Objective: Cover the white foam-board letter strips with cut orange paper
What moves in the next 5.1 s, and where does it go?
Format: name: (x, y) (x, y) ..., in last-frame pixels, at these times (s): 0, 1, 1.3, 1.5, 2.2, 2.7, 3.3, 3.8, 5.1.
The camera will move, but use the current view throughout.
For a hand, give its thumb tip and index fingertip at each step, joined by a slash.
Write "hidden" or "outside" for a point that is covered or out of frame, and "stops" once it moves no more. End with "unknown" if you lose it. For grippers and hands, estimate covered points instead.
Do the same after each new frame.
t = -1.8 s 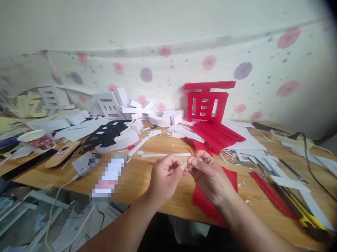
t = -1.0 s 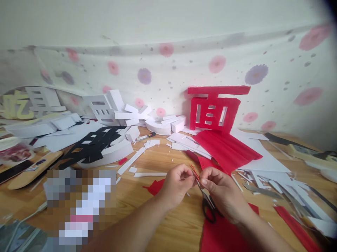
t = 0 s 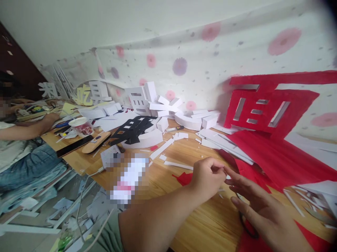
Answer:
tiny white paper strip: (227, 176) (235, 173) (242, 180) (240, 181) (233, 170) (235, 175) hidden hidden hidden
left hand: (222, 171)/(225, 171) (234, 166)/(227, 167) (239, 173)/(233, 176) (240, 173)/(234, 177) (235, 167)/(235, 168) (239, 174)/(239, 180) (241, 183)/(238, 188) (199, 137)/(194, 142) (267, 192)/(269, 186)
right hand: (232, 199)/(227, 174) (260, 181)/(251, 173) (250, 181)/(252, 187) (244, 182)/(251, 188) (242, 186)/(232, 171) (238, 186)/(230, 172) (232, 187)/(224, 177) (246, 190)/(237, 177) (271, 183)/(267, 180)

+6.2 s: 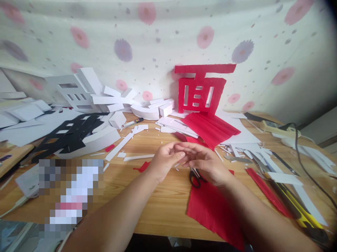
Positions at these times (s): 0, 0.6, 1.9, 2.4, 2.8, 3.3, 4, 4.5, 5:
tiny white paper strip: (181, 153) (181, 153) (178, 153) (184, 155) (192, 157) (190, 155) (188, 156) (186, 157) (185, 153)
left hand: (187, 153)/(187, 148) (179, 148)/(180, 151) (176, 148)/(176, 151) (184, 150)/(182, 155) (179, 144)/(189, 153) (170, 139)/(187, 142) (187, 156)/(188, 151) (185, 154)/(184, 157) (186, 151)/(183, 152)
right hand: (188, 165)/(181, 145) (189, 156)/(187, 150) (187, 159)/(187, 151) (187, 156)/(185, 151) (192, 151)/(194, 155) (189, 153)/(190, 156) (196, 148)/(193, 154) (191, 151)/(189, 157) (194, 147)/(187, 149)

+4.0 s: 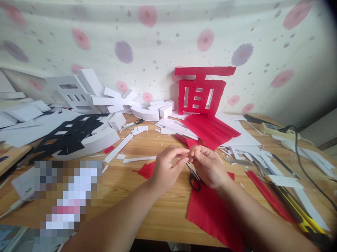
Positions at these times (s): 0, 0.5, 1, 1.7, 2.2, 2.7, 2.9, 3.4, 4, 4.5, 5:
tiny white paper strip: (189, 158) (186, 160) (185, 155) (181, 155) (196, 162) (190, 162) (184, 155) (184, 155) (184, 155) (182, 155) hidden
left hand: (187, 158)/(189, 153) (185, 157)/(184, 160) (186, 154)/(184, 155) (179, 149)/(178, 151) (198, 162)/(193, 165) (193, 159)/(187, 160) (184, 151)/(177, 152) (206, 177)/(210, 171) (183, 150)/(181, 153) (180, 145)/(176, 148) (177, 143)/(184, 144)
right hand: (196, 151)/(194, 157) (191, 154)/(189, 160) (195, 150)/(187, 151) (211, 141)/(199, 136) (251, 134)/(221, 128) (252, 137)/(216, 131) (255, 133)/(226, 127) (231, 136)/(213, 129) (163, 233)/(157, 214) (187, 166)/(182, 165) (186, 156)/(181, 153)

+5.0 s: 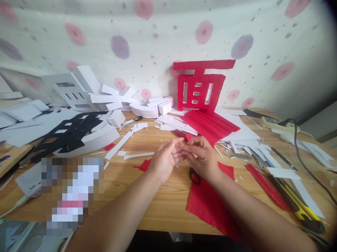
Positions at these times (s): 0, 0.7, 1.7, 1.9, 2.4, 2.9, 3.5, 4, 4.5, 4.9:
white 3D foam-board character 少: (153, 107) (153, 107) (153, 107) (153, 107) (153, 107) (153, 107) (153, 107) (150, 108) (150, 110) (145, 99)
left hand: (176, 138)/(184, 139) (169, 133)/(179, 134) (174, 140)/(174, 141) (185, 150)/(185, 151) (154, 141)/(155, 130) (167, 151)/(174, 147) (163, 151)/(164, 145) (163, 148)/(162, 139) (163, 145)/(161, 139) (159, 144)/(156, 138)
right hand: (186, 150)/(180, 147) (191, 145)/(191, 148) (184, 158)/(189, 161) (182, 162)/(187, 166) (167, 171)/(158, 170) (156, 142)/(150, 143) (124, 143)/(126, 144) (142, 118)/(141, 113) (143, 116)/(143, 111) (144, 100)/(143, 92)

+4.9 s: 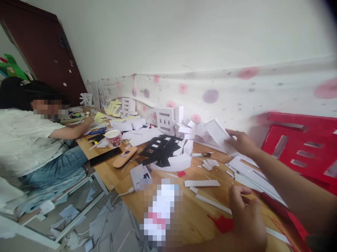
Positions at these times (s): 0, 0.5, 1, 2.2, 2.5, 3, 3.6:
white 3D foam-board character 少: (224, 137) (290, 159) outside outside outside outside outside
left hand: (257, 206)/(250, 194) (208, 162)/(220, 166) (277, 204)/(259, 182) (307, 231)/(280, 198) (305, 238)/(274, 193) (306, 235)/(273, 184) (277, 203)/(278, 204)
right hand: (227, 139)/(226, 131) (298, 198)/(275, 181) (334, 246)/(312, 222) outside outside outside outside

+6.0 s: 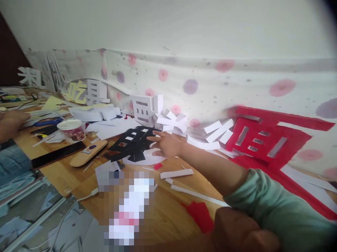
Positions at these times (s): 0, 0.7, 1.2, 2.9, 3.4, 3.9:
black paper character cutout with white back: (133, 143) (147, 117) (271, 124) (328, 217) stops
curved white foam-board stroke: (147, 159) (147, 159) (147, 159) (134, 157) (135, 153) (227, 183)
left hand: (256, 221)/(257, 222) (261, 235)/(257, 223) (222, 176)/(220, 178) unknown
right hand: (153, 155)/(151, 150) (186, 104)/(171, 111) outside/(326, 126) (143, 165)/(136, 150) (147, 160)/(142, 149) (249, 189)/(240, 188)

